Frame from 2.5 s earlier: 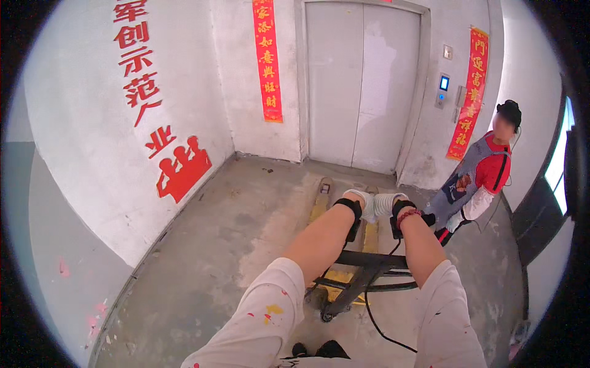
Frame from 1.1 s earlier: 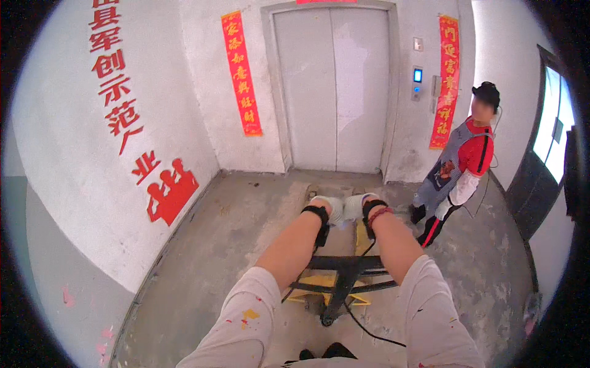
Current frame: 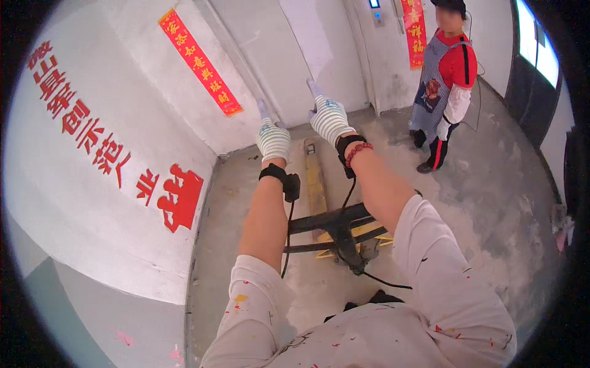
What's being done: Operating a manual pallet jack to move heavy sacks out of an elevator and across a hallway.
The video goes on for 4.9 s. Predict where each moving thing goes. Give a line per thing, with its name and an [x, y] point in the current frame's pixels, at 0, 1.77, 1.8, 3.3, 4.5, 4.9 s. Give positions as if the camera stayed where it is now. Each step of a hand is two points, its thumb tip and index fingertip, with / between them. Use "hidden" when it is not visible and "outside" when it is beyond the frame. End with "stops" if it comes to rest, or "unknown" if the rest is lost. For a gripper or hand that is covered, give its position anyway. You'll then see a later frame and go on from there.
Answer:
left hand: [277, 124]/[260, 104] [318, 185]/[322, 174] [316, 186]/[319, 175] [333, 187]/[325, 182] [194, 273]/[188, 247] [210, 282]/[201, 262]
right hand: [314, 112]/[314, 80] [320, 167]/[321, 164] [319, 167]/[320, 165] [335, 174]/[332, 168] [337, 174]/[330, 172] [366, 172]/[367, 165]

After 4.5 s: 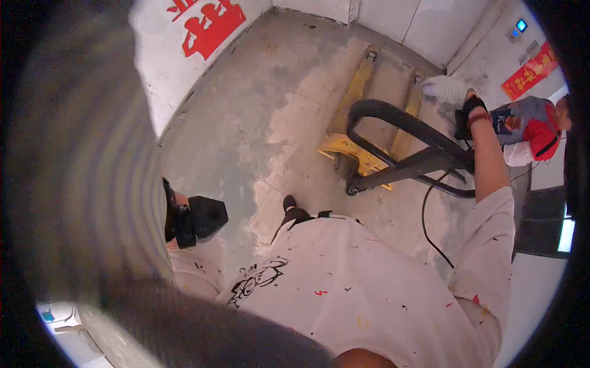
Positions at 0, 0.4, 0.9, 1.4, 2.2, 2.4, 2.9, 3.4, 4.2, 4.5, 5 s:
yellow manual pallet jack: [358, 155] [358, 155] [358, 155] [358, 155] [361, 154] [362, 160] [357, 154] [346, 146] [367, 166] [366, 171] [401, 117]
left hand: [297, 103]/[308, 53] [253, 123]/[255, 90] [250, 98]/[245, 62] [355, 15]/outside [368, 127]/[385, 135] [363, 129]/[373, 139] [451, 153]/[461, 169] [431, 199]/[438, 199] [463, 262]/[465, 259] [450, 274]/[452, 269] [437, 269]/[440, 260]
right hand: [427, 101]/[420, 92] [443, 121]/[444, 115] [442, 126]/[444, 124] [398, 111]/[395, 105] [436, 104]/[440, 101] [445, 123]/[449, 126] [449, 131]/[452, 136] [462, 132]/[465, 147] [441, 134]/[452, 126] [453, 126]/[457, 125] [454, 131]/[458, 128]

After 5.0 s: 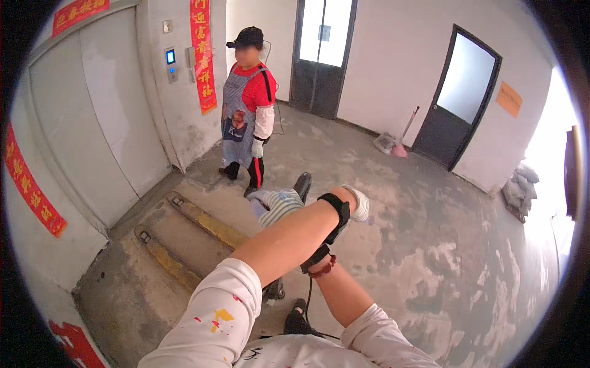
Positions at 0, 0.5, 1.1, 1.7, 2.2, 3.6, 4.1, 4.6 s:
yellow manual pallet jack: [217, 235] [217, 239] [229, 276] [227, 279] [225, 283] [222, 282] stops
left hand: [364, 217]/[355, 214] [366, 218]/[360, 215] [363, 219]/[365, 216] [368, 220]/[371, 217] [374, 219]/[376, 215] [368, 223]/[373, 220] [373, 224]/[374, 221] [375, 225]/[375, 222]
right hand: [257, 204]/[253, 197] [263, 202]/[257, 195] [269, 203]/[265, 193] [270, 198]/[264, 193] [267, 198]/[264, 193] stops

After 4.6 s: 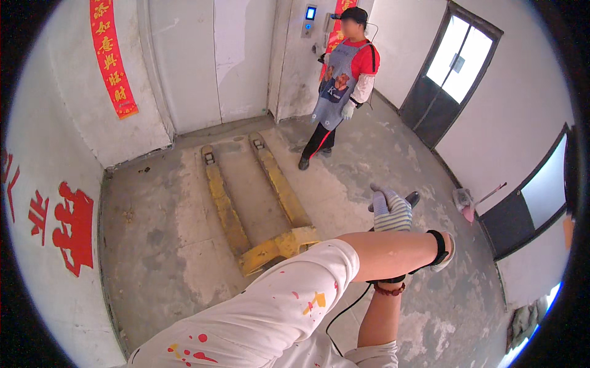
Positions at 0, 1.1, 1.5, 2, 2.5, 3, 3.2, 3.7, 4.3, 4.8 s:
yellow manual pallet jack: [277, 247] [381, 273] [382, 261] [361, 255] [354, 255] [357, 241] [354, 242] [351, 238] [341, 234] [308, 228]
left hand: [429, 271]/[429, 267] [446, 252]/[438, 250] [414, 238]/[417, 216] [314, 265]/[316, 243] [312, 266]/[314, 243] [319, 262]/[319, 247] [315, 263]/[316, 246] [318, 264]/[316, 247] [319, 264]/[315, 248] [283, 245]/[279, 213]
right hand: [378, 195]/[373, 187] [372, 237]/[372, 220] [387, 223]/[386, 205] [388, 210]/[381, 194] [385, 204]/[383, 189] [388, 197]/[390, 185] [389, 198]/[390, 184] [390, 196]/[390, 185] [388, 197]/[389, 186] [374, 184]/[374, 174]

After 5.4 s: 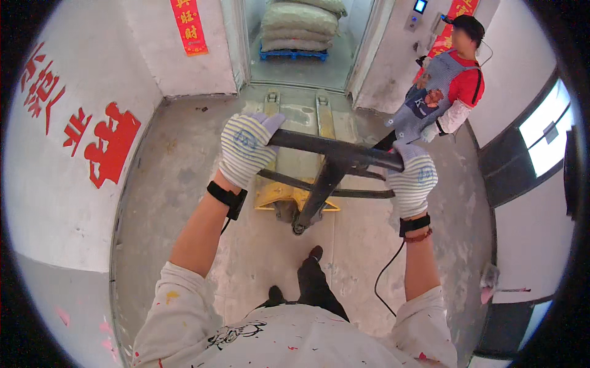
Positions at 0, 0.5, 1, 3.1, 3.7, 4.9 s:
yellow manual pallet jack: [297, 195] [329, 132] [342, 131] [321, 34] [312, 21] [311, 19]
left hand: [275, 138]/[283, 118] [285, 81]/[288, 69] [285, 73]/[292, 54] [277, 15]/[279, 10] [286, 1]/outside [299, 37]/[300, 37]
right hand: [395, 164]/[400, 144] [380, 111]/[385, 93] [394, 87]/[393, 69] [359, 19]/[357, 11] [342, 6]/[340, 1] [341, 43]/[341, 43]

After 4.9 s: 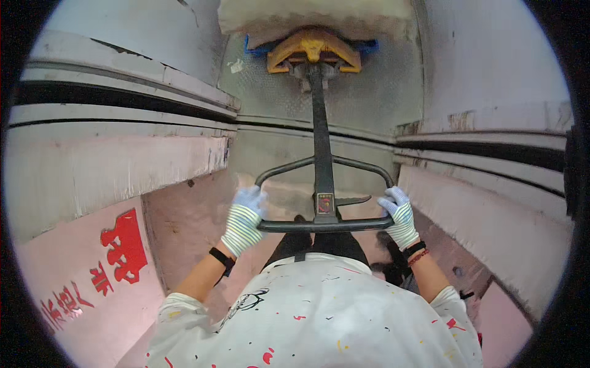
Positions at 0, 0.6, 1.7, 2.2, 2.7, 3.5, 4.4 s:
yellow manual pallet jack: [313, 51] [314, 79] [310, 66] [314, 66] [315, 62] [322, 63] [328, 74]
left hand: [269, 214]/[271, 205] [281, 224]/[280, 216] [277, 195]/[275, 186] [277, 201]/[276, 189] [286, 226]/[285, 219] [280, 229]/[278, 225] [271, 221]/[270, 214]
right hand: [383, 199]/[385, 194] [357, 224]/[358, 218] [358, 199]/[363, 190] [355, 200]/[359, 194] [343, 227]/[346, 220] [334, 237]/[335, 232] [335, 230]/[337, 223]

